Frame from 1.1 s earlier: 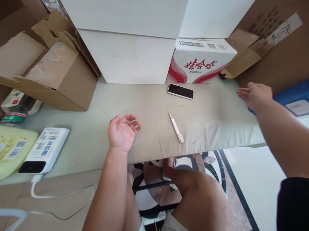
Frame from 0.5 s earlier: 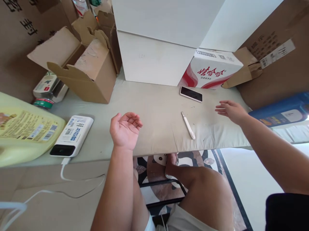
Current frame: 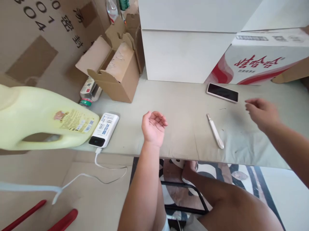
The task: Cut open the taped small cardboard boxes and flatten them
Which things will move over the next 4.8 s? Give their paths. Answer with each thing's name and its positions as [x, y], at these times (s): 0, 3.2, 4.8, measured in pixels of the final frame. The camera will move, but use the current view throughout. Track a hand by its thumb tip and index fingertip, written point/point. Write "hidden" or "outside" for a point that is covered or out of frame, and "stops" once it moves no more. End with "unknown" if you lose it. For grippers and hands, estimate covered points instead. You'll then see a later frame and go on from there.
small brown cardboard box: [115, 74] [203, 104] [181, 126]
white utility knife: [215, 132] hidden [235, 133]
right hand: [244, 106]/[242, 105] [224, 160]/[219, 136] [234, 147]/[225, 137]

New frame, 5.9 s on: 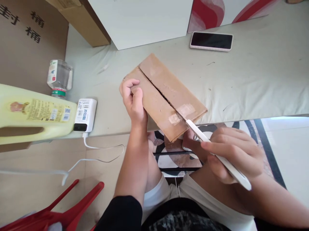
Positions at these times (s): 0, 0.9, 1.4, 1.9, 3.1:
small brown cardboard box: [164, 98] [166, 97] [168, 97] [162, 96] [165, 80]
white utility knife: [215, 151] [226, 151] [233, 152] [210, 98] hidden
left hand: [137, 86]/[138, 83] [139, 86]/[141, 84] [142, 84]/[140, 82] [128, 84]/[128, 83] [114, 84]/[133, 84]

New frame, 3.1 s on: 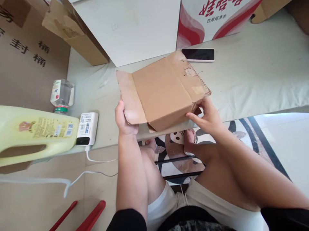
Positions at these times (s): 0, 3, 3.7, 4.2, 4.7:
small brown cardboard box: [162, 92] outside hidden hidden hidden
small brown cardboard box: [80, 37] [80, 37] [80, 37] [80, 55] [155, 107]
left hand: [118, 98]/[134, 97] [130, 88]/[136, 90] [94, 105]/[100, 103] [81, 116]/[85, 117] unknown

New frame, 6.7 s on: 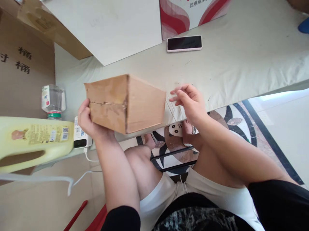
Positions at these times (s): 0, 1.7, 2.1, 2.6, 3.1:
small brown cardboard box: [127, 104] [157, 98] stops
white utility knife: hidden hidden [196, 90] [184, 99] [195, 95]
left hand: [87, 109]/[88, 100] [117, 99]/[119, 91] stops
right hand: [174, 89]/[176, 92] [183, 100]/[182, 93] [196, 92]/[193, 91] [189, 109]/[199, 84] [214, 90]/[209, 89]

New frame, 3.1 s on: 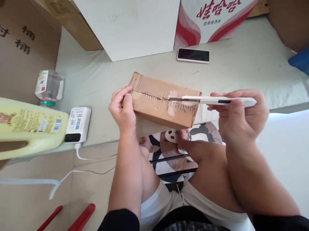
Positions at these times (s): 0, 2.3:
white utility knife: [212, 101] [188, 83]
left hand: [128, 96]/[132, 88] [115, 98]/[124, 99]
right hand: [233, 98]/[226, 97] [197, 107]/[194, 88]

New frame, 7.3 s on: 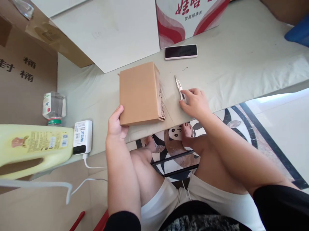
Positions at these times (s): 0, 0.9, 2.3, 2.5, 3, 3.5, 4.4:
small brown cardboard box: [141, 94] [145, 97] [146, 96] [147, 96] [148, 95] [149, 95] [147, 92]
white utility knife: [181, 90] [186, 89] [178, 96] [177, 94] [195, 86] [184, 86] [184, 86]
left hand: [123, 105]/[127, 105] [127, 106]/[122, 95] [131, 105]/[126, 94] [132, 105]/[126, 94] [130, 104]/[126, 95] [123, 105]/[123, 102] [110, 108]/[115, 92]
right hand: [181, 101]/[180, 93] [189, 97]/[179, 92] [178, 105]/[169, 99] [176, 103]/[166, 97] [190, 97]/[183, 92] [179, 103]/[174, 100] [172, 119]/[168, 98]

